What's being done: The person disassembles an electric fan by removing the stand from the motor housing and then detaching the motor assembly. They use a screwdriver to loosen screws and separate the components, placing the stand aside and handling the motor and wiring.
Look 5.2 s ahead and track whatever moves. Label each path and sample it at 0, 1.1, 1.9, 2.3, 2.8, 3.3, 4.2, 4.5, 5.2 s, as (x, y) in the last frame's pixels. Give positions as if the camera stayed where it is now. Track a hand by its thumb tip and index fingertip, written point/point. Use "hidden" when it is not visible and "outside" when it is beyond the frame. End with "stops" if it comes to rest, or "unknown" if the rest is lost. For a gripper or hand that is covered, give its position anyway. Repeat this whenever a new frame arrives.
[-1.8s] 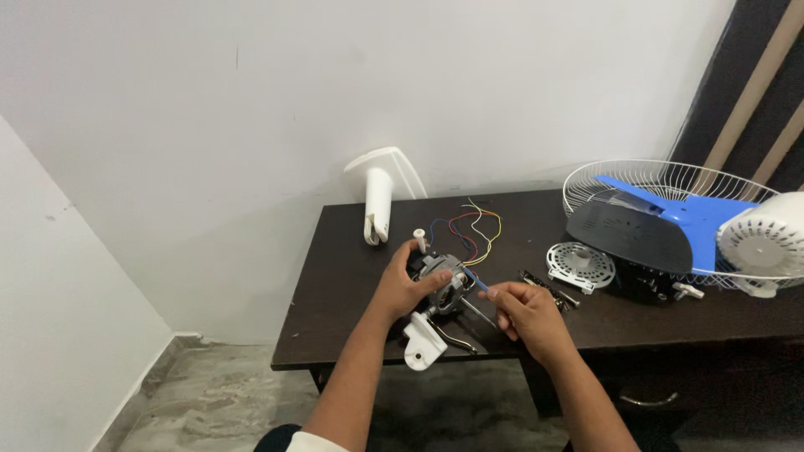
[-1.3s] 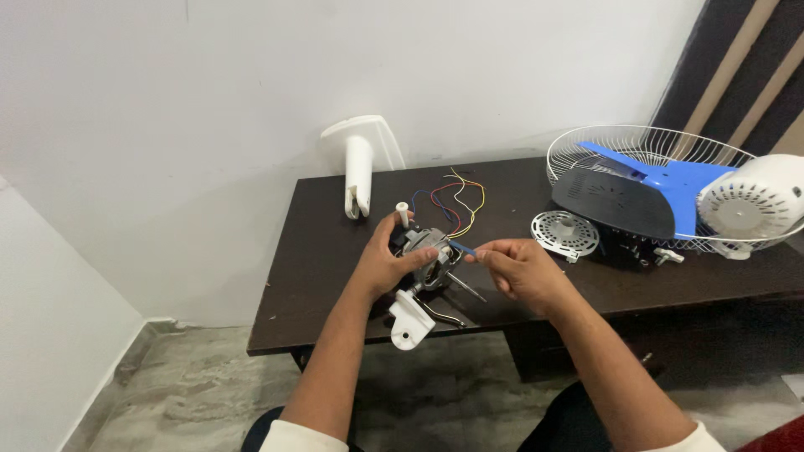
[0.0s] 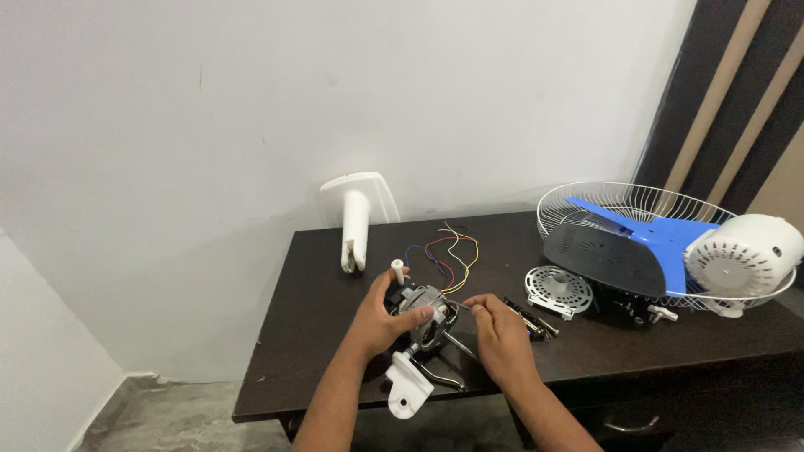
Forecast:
small blue screwdriver: (462, 305) hidden hidden hidden hidden hidden (467, 273) (469, 276) (470, 280)
right hand: (478, 303)/(468, 303) (463, 309)/(464, 306) (468, 308)/(463, 300) (472, 308)/(470, 306) (470, 316)/(452, 299) (465, 305)/(454, 304) (454, 289)/(453, 290) (455, 294)/(453, 292) (463, 299)/(452, 293)

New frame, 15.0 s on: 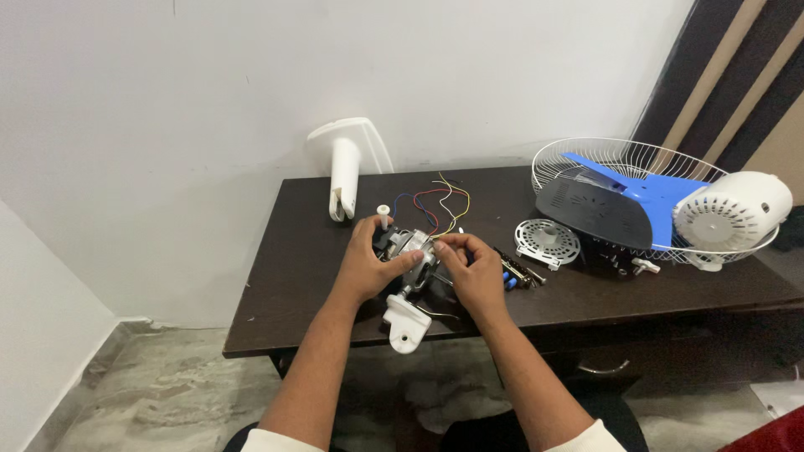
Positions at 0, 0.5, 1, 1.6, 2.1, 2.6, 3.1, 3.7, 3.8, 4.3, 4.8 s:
switch block with blue buttons: (514, 274) (514, 274) (514, 274) (514, 274) (507, 268) (494, 257) (493, 262) (502, 263) stops
right hand: (441, 245)/(441, 245) (442, 245)/(441, 248) (441, 244)/(439, 252) (501, 244)/(501, 241) (502, 283)/(525, 265) (496, 256)/(517, 279) (490, 264)/(515, 278) (507, 258)/(522, 273) (521, 264)/(524, 264) (512, 271)/(519, 260) (513, 274)/(519, 270)

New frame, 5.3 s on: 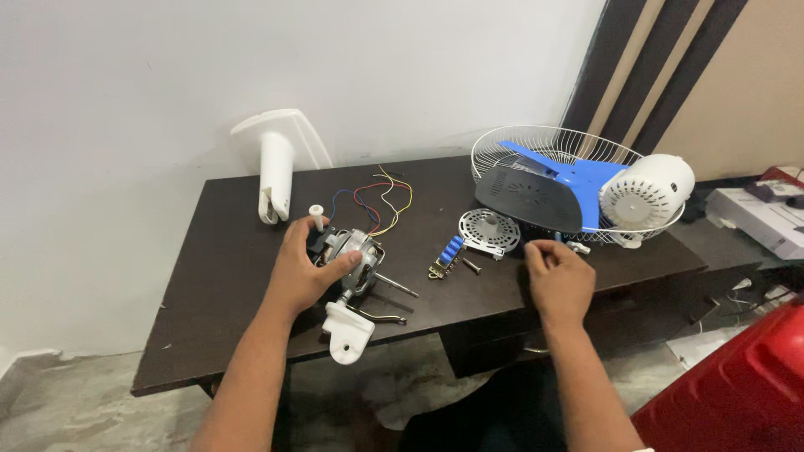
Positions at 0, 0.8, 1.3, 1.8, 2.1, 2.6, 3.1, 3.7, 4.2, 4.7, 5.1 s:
small blue screwdriver: (558, 237) (552, 257) hidden hidden hidden hidden hidden (412, 223) (396, 225) (400, 221) (402, 222)
right hand: (528, 247)/(535, 247) (534, 268)/(536, 265) (510, 286)/(521, 263) (507, 283)/(524, 253) (507, 278)/(528, 251) (508, 283)/(533, 258) (509, 299)/(525, 271) (388, 243)/(389, 251) (371, 249)/(376, 255) (370, 249)/(374, 249) (373, 246)/(375, 245)

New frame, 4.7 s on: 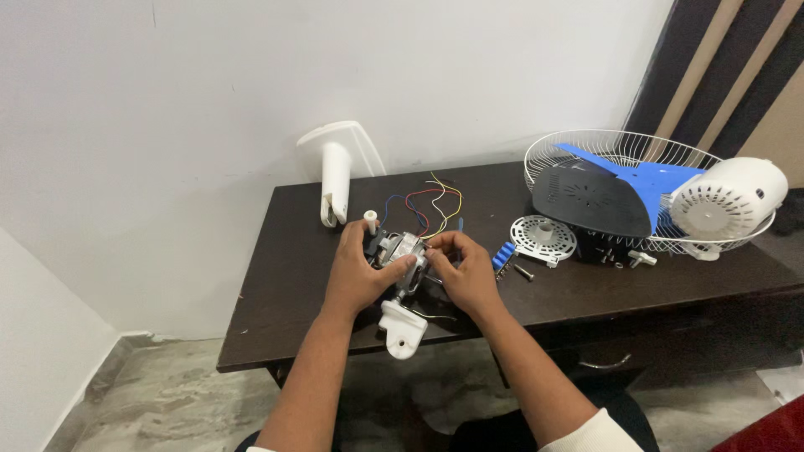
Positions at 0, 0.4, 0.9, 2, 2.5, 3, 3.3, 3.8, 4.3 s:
left hand: (412, 263)/(374, 226) (413, 260)/(373, 223) (412, 260)/(373, 224) (399, 244)/(374, 227) (399, 245)/(375, 230) (400, 245)/(377, 231) (396, 243)/(373, 226) (376, 233)/(375, 229) (380, 234)/(362, 209)

